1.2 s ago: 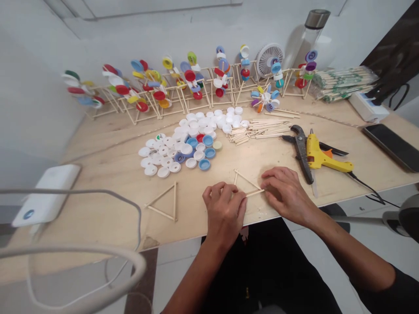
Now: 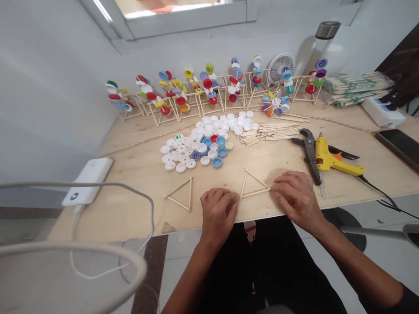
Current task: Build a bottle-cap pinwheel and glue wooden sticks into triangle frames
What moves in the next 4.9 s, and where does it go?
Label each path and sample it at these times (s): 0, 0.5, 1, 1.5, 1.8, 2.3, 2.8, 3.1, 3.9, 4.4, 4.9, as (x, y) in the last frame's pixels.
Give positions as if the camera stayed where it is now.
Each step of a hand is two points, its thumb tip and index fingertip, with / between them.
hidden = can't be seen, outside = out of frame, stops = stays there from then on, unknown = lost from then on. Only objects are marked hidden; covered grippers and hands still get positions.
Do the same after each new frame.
wooden stick triangle frame: (251, 185) (250, 184) (251, 184) (252, 184) (255, 183) (256, 183) (254, 185) (254, 185) (253, 184) (249, 187) (211, 199)
left hand: (234, 201)/(240, 200) (236, 200)/(241, 201) (236, 199)/(241, 202) (233, 203)/(240, 197) (234, 206)/(242, 198) (237, 203)/(244, 200) (237, 203)/(244, 201) (235, 207)/(245, 199) (233, 206)/(245, 199) (226, 216)/(237, 209) (175, 219)/(183, 209)
right hand: (277, 193)/(272, 191) (261, 193)/(257, 195) (264, 192)/(256, 195) (273, 193)/(265, 190) (282, 194)/(275, 191) (275, 190)/(271, 191) (276, 191)/(271, 192) (278, 194)/(271, 192) (276, 194)/(270, 192) (258, 179)/(263, 181) (220, 181)/(224, 183)

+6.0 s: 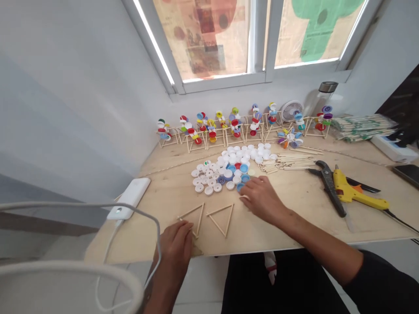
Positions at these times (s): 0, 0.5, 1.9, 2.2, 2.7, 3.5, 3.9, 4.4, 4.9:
left hand: (190, 232)/(194, 228) (247, 233)/(253, 236) (250, 210)/(254, 212) (246, 194)/(247, 192) (247, 185)/(247, 185) (229, 177)/(228, 170) (222, 187)/(223, 179) (226, 181)/(227, 179) (236, 179)/(238, 180)
right hand: (242, 197)/(244, 198) (279, 172)/(275, 171) (274, 196)/(278, 201) (275, 203)/(277, 208) (275, 206)/(274, 208) stops

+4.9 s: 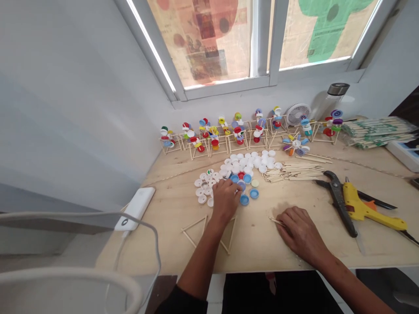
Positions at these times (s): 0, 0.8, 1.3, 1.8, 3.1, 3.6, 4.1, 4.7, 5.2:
left hand: (239, 192)/(241, 192) (227, 178)/(228, 177) (223, 175)/(224, 177) (213, 194)/(215, 195) (232, 174)/(233, 174) (235, 171)/(237, 169) (212, 195)/(213, 193) (233, 181)/(234, 182) (242, 181)/(243, 179)

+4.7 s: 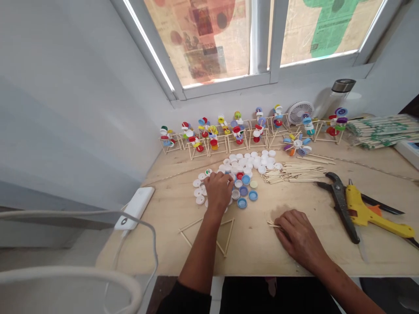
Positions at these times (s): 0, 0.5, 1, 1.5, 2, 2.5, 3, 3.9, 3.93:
left hand: (231, 182)/(232, 183) (240, 183)/(241, 180) (209, 206)/(211, 202) (209, 207)/(213, 202) (215, 207)/(219, 197) (219, 212)/(220, 200) (226, 207)/(225, 195) (240, 206)/(243, 207) (240, 207)/(243, 207)

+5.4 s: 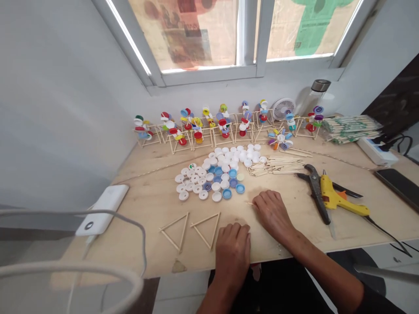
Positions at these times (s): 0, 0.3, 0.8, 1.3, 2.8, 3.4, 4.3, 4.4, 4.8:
pair of short wooden sticks: (249, 203) (252, 203) (256, 197) stops
wooden stick: hidden hidden hidden hidden (265, 219) (251, 221) stops
wooden stick: hidden hidden hidden hidden (269, 209) (266, 213) (263, 225) stops
left hand: (245, 235)/(250, 233) (250, 228)/(255, 227) (253, 222)/(258, 221) (253, 221)/(257, 221) (269, 222)/(273, 218) (249, 228)/(251, 232) stops
right hand: (256, 204)/(255, 207) (261, 198)/(261, 201) (284, 171)/(284, 173) (281, 172)/(281, 174) (270, 210)/(271, 210) (265, 217)/(267, 220) (266, 227)/(268, 227) stops

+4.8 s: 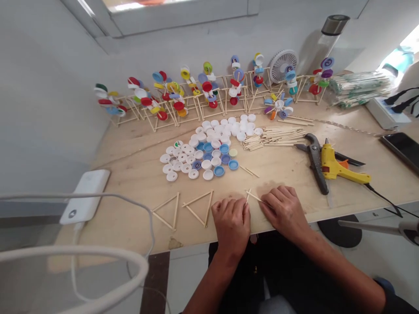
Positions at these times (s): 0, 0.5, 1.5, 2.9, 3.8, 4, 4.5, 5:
yellow hot glue gun: (338, 167) (338, 167) (338, 167) (338, 167) (336, 166) (336, 166) (315, 186) (290, 200)
left hand: (245, 205)/(248, 205) (246, 205)/(249, 203) (246, 205)/(249, 202) (241, 210)/(246, 204) (242, 210)/(248, 204) (243, 210)/(248, 204) (244, 210)/(252, 198) (246, 208)/(258, 197)
right hand: (263, 201)/(263, 205) (262, 202)/(263, 205) (262, 201)/(262, 204) (293, 193)/(290, 193) (340, 175)/(334, 164) (342, 174)/(336, 164) (310, 200)/(304, 193) (289, 211)/(285, 210)

